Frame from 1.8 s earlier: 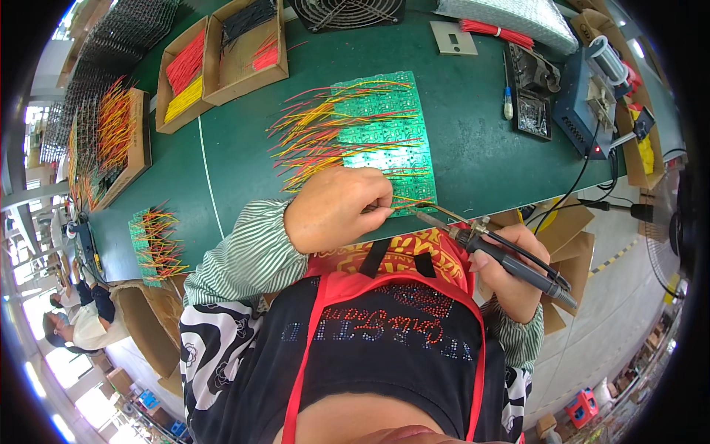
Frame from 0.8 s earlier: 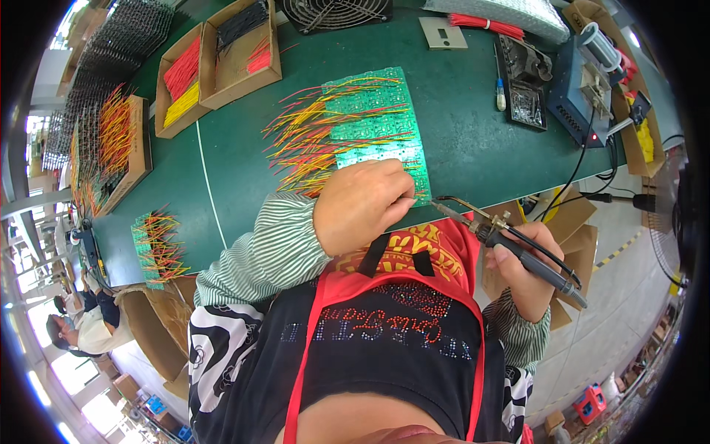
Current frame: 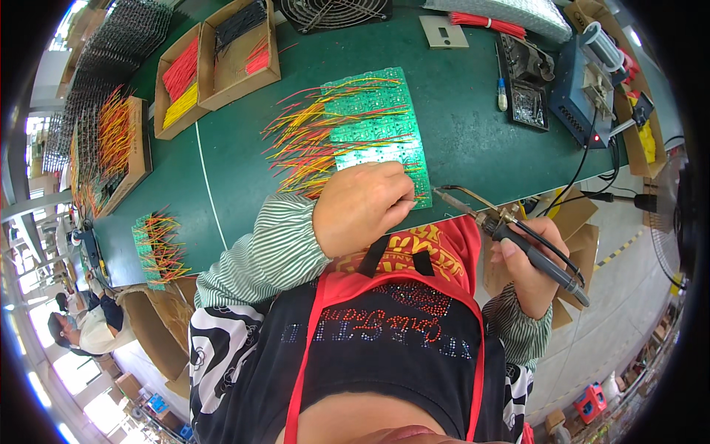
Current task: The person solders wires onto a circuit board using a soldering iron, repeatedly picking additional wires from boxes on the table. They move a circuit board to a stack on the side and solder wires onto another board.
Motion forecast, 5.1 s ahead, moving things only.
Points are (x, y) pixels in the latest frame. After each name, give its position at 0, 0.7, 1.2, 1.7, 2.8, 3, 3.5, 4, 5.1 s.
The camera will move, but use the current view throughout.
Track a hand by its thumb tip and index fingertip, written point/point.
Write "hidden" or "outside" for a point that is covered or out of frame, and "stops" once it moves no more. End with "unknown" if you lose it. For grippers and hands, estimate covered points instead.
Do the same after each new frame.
soldering iron with solder feed tube: (518, 241) (520, 197) (511, 169) (509, 167) (508, 159) (508, 158) (434, 110) (446, 116) (432, 126)
bunch of short red wires: hidden hidden hidden hidden (254, 37) (254, 36) (401, 166) (329, 104) (321, 108)
left hand: (408, 207)/(401, 201) (249, 60)/(244, 57) (264, 60)/(262, 60) (268, 60)/(262, 59) (257, 42)/(258, 40) (259, 42)/(262, 41) (388, 174)/(394, 170) (332, 115)/(330, 111) (328, 112)/(323, 112)
right hand: (504, 243)/(513, 230) (508, 192)/(515, 181) (500, 168)/(508, 161) (495, 165)/(504, 154) unknown

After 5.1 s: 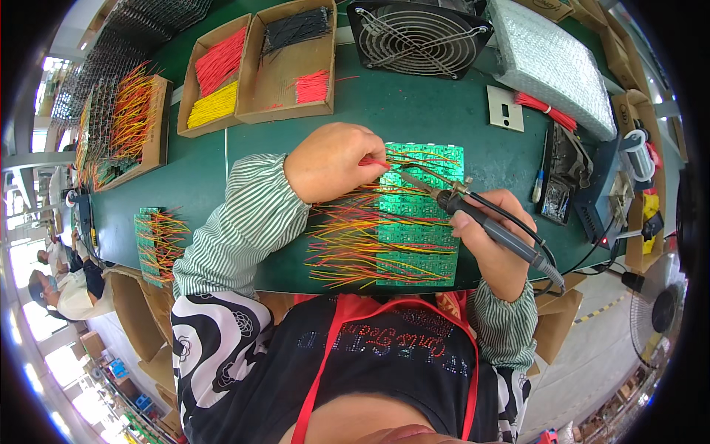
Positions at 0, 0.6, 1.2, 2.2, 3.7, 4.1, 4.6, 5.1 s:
soldering iron with solder feed tube: (479, 220) (503, 230) (495, 222) (513, 224) (527, 229) (533, 241) (483, 257) (475, 248)
bunch of short red wires: (375, 162) (395, 161) (398, 162) (422, 163) (441, 163) (443, 162) (373, 192) (372, 191)
left hand: (382, 170)/(374, 165) (393, 166)/(388, 159) (403, 168)/(396, 163) (424, 170)/(417, 164) (446, 171)/(436, 164) (441, 169)/(433, 161) (379, 200)/(372, 193) (380, 198)/(372, 191)
right hand: (458, 217)/(467, 205) (483, 227)/(490, 214) (476, 219)/(485, 208) (497, 220)/(502, 211) (512, 224)/(518, 214) (519, 237)/(526, 226) (464, 255)/(475, 243) (453, 246)/(464, 237)

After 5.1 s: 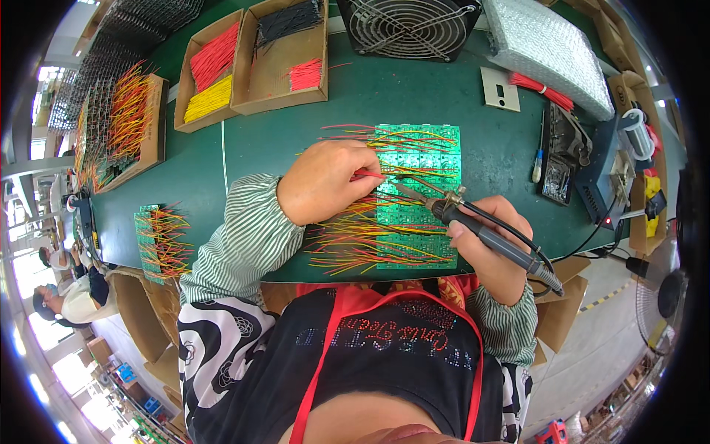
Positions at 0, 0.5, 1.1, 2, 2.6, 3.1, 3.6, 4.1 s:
soldering iron with solder feed tube: (476, 228) (492, 236) (496, 232) (515, 237) (514, 234) (529, 242) (525, 236) (533, 244)
bunch of short red wires: (369, 174) (365, 166) (395, 174) (420, 176) (421, 174) (434, 174) (441, 175) (440, 174)
left hand: (378, 181)/(369, 174) (368, 173)/(365, 167) (398, 180)/(392, 174) (418, 182)/(412, 174) (420, 180)/(413, 174) (431, 178)/(425, 171) (440, 181)/(434, 174) (437, 181)/(432, 175)
right hand: (453, 226)/(464, 216) (474, 236)/(485, 224) (475, 229)/(484, 220) (497, 235)/(505, 224) (497, 232)/(506, 223) (515, 240)/(522, 229) (511, 234)/(516, 224) (520, 242)/(528, 233)

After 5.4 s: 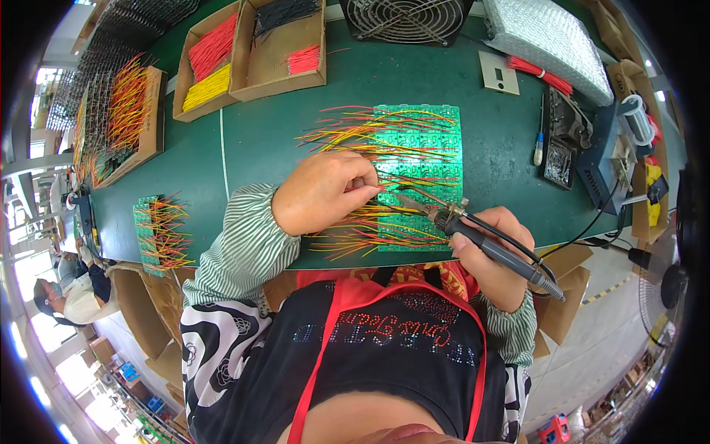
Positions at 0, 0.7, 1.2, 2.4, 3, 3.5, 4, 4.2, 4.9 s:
soldering iron with solder feed tube: (477, 238) (485, 242) (496, 244) (513, 251) (512, 249) (529, 256) (523, 248) (524, 249) (488, 275)
bunch of short red wires: (369, 184) (371, 182) (394, 186) (422, 184) (421, 185) (442, 184) (443, 185) (444, 185) hidden
left hand: (375, 192)/(368, 186) (370, 189)/(364, 182) (396, 192)/(388, 186) (420, 189)/(412, 182) (418, 191)/(411, 184) (433, 188)/(426, 181) unknown
right hand: (456, 238)/(467, 227) (465, 245)/(477, 232) (477, 244)/(487, 233) (495, 252)/(507, 241) (497, 248)/(507, 239) (511, 255)/(523, 244) (507, 249)/(518, 238) (508, 250)/(520, 241) (472, 279)/(485, 267)

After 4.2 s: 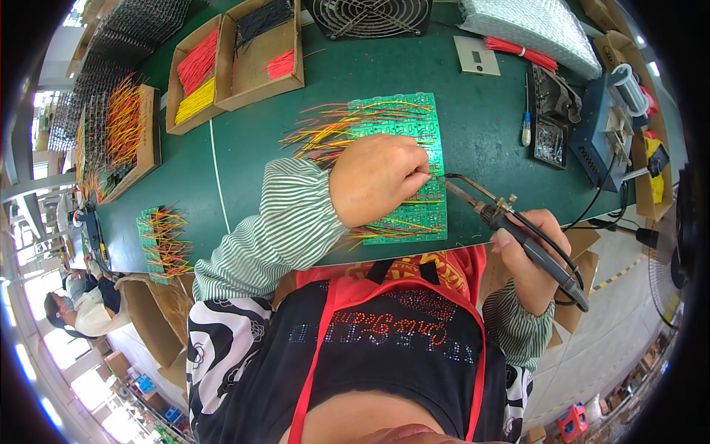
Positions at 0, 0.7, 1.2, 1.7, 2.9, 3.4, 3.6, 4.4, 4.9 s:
soldering iron with solder feed tube: (516, 233) (477, 262) (458, 254) (479, 257) (504, 245) (515, 237) (514, 227) (515, 233) (514, 253)
bunch of short red wires: hidden hidden hidden hidden hidden hidden (292, 53) (268, 88) (281, 126)
left hand: (423, 179)/(415, 173) (361, 214)/(358, 209) (360, 214)/(352, 208) (357, 212)/(352, 206) (364, 205)/(360, 199) (285, 54)/(281, 49) (289, 58)/(283, 55) (273, 91)/(272, 91) (282, 139)/(281, 135)
right hand: (499, 235)/(511, 225) (460, 267)/(473, 254) (439, 257)/(451, 247) (457, 262)/(470, 248) (487, 248)/(498, 236) (498, 236)/(508, 224) (497, 228)/(510, 217) (499, 234)/(511, 224) (498, 255)/(510, 242)

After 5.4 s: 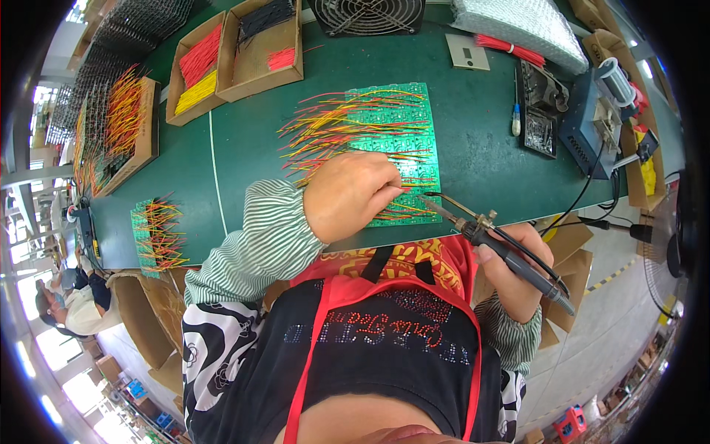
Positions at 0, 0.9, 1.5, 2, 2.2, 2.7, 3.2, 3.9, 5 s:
soldering iron with solder feed tube: (499, 250) (507, 246) (512, 248) (517, 249) (517, 257) (463, 274) (452, 268) (480, 278) (472, 272)
bunch of short red wires: (399, 186) (399, 189) (426, 189) (425, 189) (424, 187) (361, 221) (364, 221) (380, 224) (386, 222)
left hand: (398, 194)/(390, 188) (395, 194)/(390, 189) (419, 193)/(412, 187) (419, 194)/(410, 189) (412, 192)/(406, 186) (355, 228)/(349, 222) (357, 226)/(350, 220) (373, 229)/(368, 223) (380, 225)/(373, 221)
right hand: (481, 250)/(493, 238) (488, 249)/(499, 236) (494, 248)/(504, 236) (500, 250)/(512, 238) (501, 259)/(512, 247) (446, 279)/(459, 267) (434, 272)/(445, 261) (458, 280)/(472, 268) (453, 276)/(466, 263)

